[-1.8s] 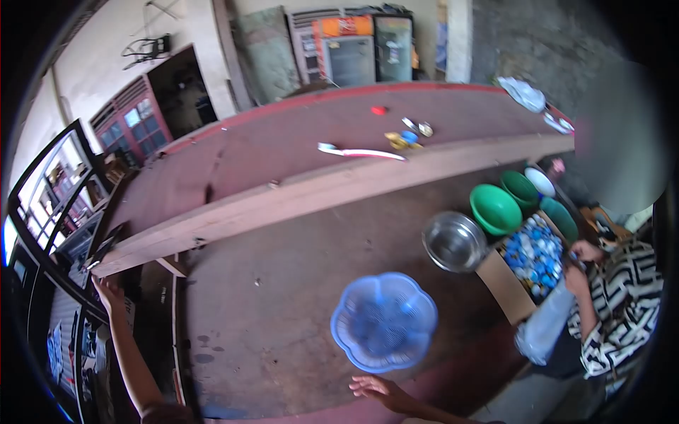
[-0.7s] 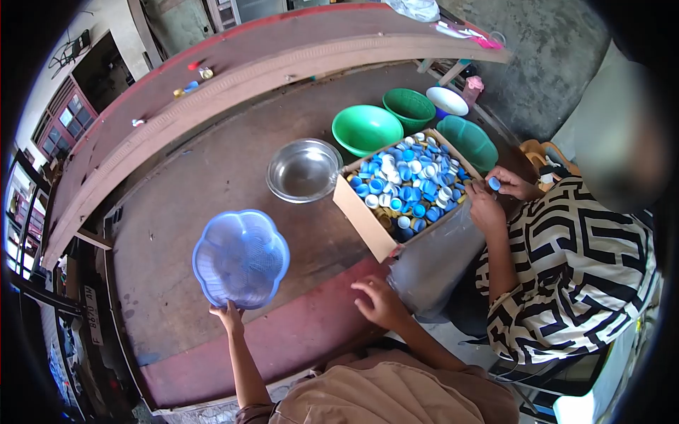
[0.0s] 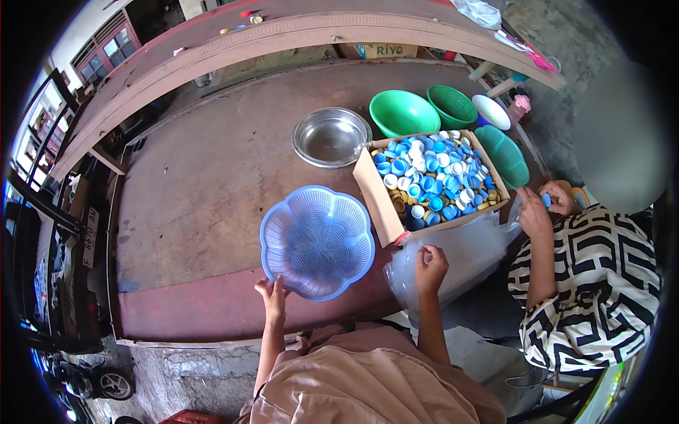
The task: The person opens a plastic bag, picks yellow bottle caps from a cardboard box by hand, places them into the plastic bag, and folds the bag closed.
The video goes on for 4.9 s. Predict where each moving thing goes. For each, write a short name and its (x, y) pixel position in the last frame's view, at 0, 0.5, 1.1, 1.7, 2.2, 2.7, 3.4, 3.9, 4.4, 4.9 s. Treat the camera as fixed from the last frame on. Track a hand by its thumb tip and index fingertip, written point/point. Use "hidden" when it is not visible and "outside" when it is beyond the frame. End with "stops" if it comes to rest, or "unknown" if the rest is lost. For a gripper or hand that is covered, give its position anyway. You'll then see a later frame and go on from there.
clear plastic bag: (412, 273) (417, 252) (324, 248) (299, 246) (191, 248) (286, 239) (317, 247) (323, 228) (320, 236) (328, 257)
left hand: (277, 277)/(265, 277) (274, 282)/(262, 281) (271, 276)/(275, 258) (244, 294)/(222, 271) (264, 268)/(229, 242) (326, 261)/(302, 236) (312, 274)/(318, 274) (300, 239)/(303, 239) (317, 250)/(325, 249) (319, 262)/(327, 263)
right hand: (422, 249)/(425, 249) (423, 233)/(413, 238) (398, 200)/(374, 212) (378, 197)/(374, 196) (349, 213)/(348, 206) (317, 259)/(317, 252) (350, 245)/(354, 241) (353, 234)/(357, 222) (348, 222)/(343, 222) (335, 238)/(333, 243)

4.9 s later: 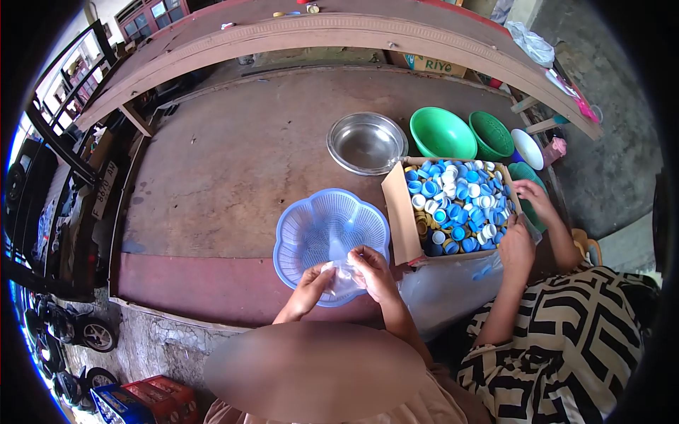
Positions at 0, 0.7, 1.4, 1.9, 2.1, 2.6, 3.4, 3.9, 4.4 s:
clear plastic bag: (342, 270) (334, 261) (331, 249) (325, 266) (336, 275) (336, 268) (341, 278) (332, 278) (333, 280)
yellow bottle cap: hidden hidden hidden hidden hidden (431, 229) (372, 256) (323, 276) (322, 275)
left hand: (331, 272)/(339, 274) (314, 269)/(317, 239) (314, 263)/(311, 244) (318, 268)/(310, 247) (340, 296)/(335, 244) (339, 284)/(323, 244) (345, 292)/(330, 255) (342, 292)/(317, 254) (342, 296)/(317, 257)
right hand: (353, 254)/(349, 258) (362, 242)/(352, 236) (349, 261)/(350, 251) (331, 273)/(335, 265) (333, 287)/(340, 262) (431, 233)/(434, 224) (340, 285)/(339, 274) (426, 226)/(427, 216) (428, 226)/(435, 224)

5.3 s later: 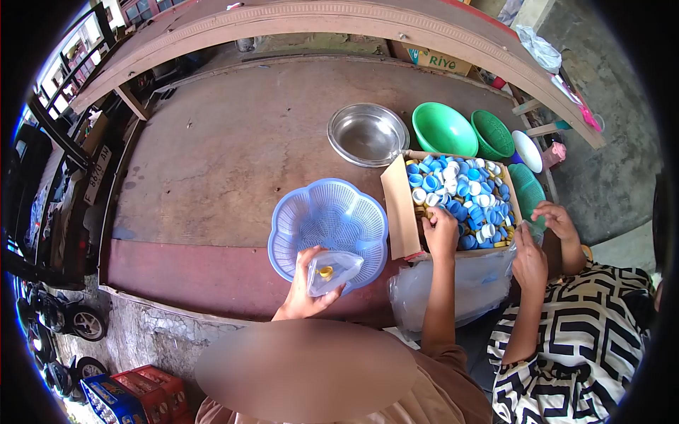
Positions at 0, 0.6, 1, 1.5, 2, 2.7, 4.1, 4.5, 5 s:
clear plastic bag: (332, 271) (340, 271) (338, 273) (338, 272) (337, 268) (342, 265) (348, 277) stops
yellow bottle cap: (423, 213) (418, 226) (345, 268) hidden hidden hidden hidden hidden hidden
yellow bottle cap: hidden hidden hidden hidden hidden hidden hidden (432, 222) (345, 276)
left hand: (340, 286)/(317, 249) (346, 286)/(326, 247) (347, 290)/(329, 249) (345, 288)/(323, 246) (343, 286)/(325, 244) (349, 281)/(326, 239) (352, 291)/(333, 252) (352, 293)/(336, 253) (351, 297)/(337, 256)
right hand: (425, 221)/(429, 210) (426, 228)/(429, 223) (357, 265)/(353, 260) (420, 222)/(425, 211) (335, 273)/(339, 255) (435, 223)/(428, 212) (423, 233)/(424, 228) (434, 228)/(437, 222) (354, 283)/(358, 275)

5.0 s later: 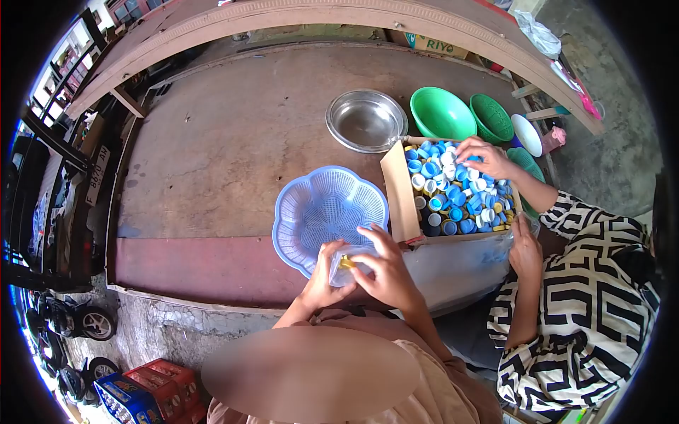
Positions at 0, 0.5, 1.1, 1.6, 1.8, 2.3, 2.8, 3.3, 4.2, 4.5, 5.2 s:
clear plastic bag: (350, 265) (362, 239) (349, 245) (339, 256) (339, 246) (339, 277) (328, 247) (326, 248) (335, 252) (323, 256) (320, 245)
yellow bottle cap: hidden hidden hidden hidden hidden hidden hidden (434, 208) (352, 244) hidden hidden
left hand: (354, 281)/(340, 243) (298, 247)/(297, 224) (317, 243)/(331, 236) (302, 241)/(327, 239) (302, 237)/(325, 230) (310, 261)/(326, 250) (298, 242)/(320, 239) (293, 247)/(315, 244) (301, 245)/(323, 244) (300, 247)/(324, 247) (292, 244)/(314, 238)
right hand: (357, 269)/(360, 261) (393, 237)/(387, 217) (385, 248)/(375, 232) (421, 216)/(425, 214) (429, 218)/(429, 216) (350, 299)/(351, 262) (419, 194)/(420, 179) (436, 217)/(443, 212) (351, 255)/(363, 238) (325, 281)/(331, 262) (438, 200)/(440, 189)

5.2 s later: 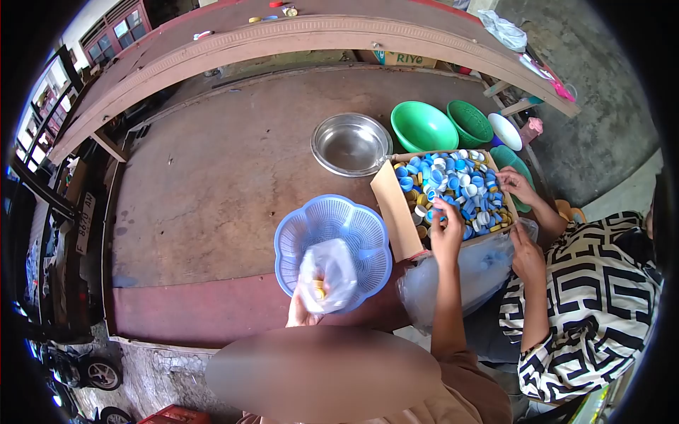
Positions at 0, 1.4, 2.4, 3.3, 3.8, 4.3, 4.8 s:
clear plastic bag: (327, 277) (347, 277) (317, 272) (326, 273) (334, 276) (341, 280) (335, 263)
yellow bottle cap: hidden hidden hidden (430, 215) (409, 231) hidden hidden
left hand: (298, 279)/(319, 270) (328, 283)/(327, 276) (297, 283)/(314, 276) (302, 283)/(318, 279) stops
right hand: (436, 214)/(436, 202) (352, 281)/(351, 270) (421, 209)/(423, 200) (424, 220)/(436, 216) (408, 240)/(408, 231) (370, 278)/(361, 258) (410, 239)/(409, 215)

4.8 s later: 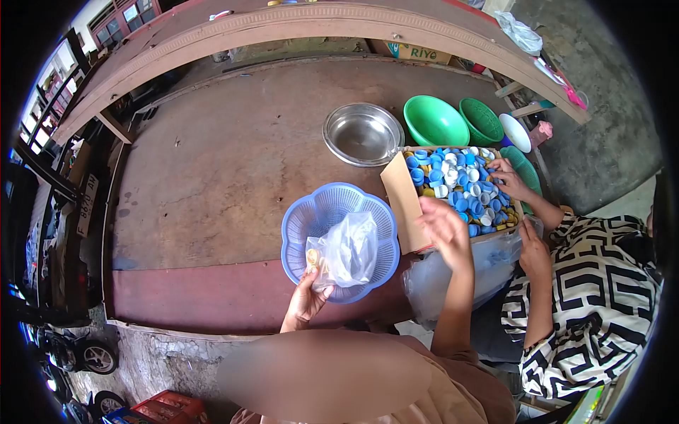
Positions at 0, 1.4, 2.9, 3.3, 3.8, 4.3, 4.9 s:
clear plastic bag: (344, 251) (365, 254) (361, 259) (357, 254) stops
left hand: (314, 270)/(320, 259) (324, 285)/(320, 249) (309, 303)/(313, 257) (328, 291)/(301, 243) (329, 284)/(307, 247) (310, 266)/(318, 250) (300, 265)/(314, 248)
right hand: (423, 229)/(424, 205) (406, 262)/(401, 233) (389, 255)/(385, 225) (396, 260)/(396, 225) (394, 259)/(393, 224) (396, 264)/(394, 232) (390, 262)/(388, 230)

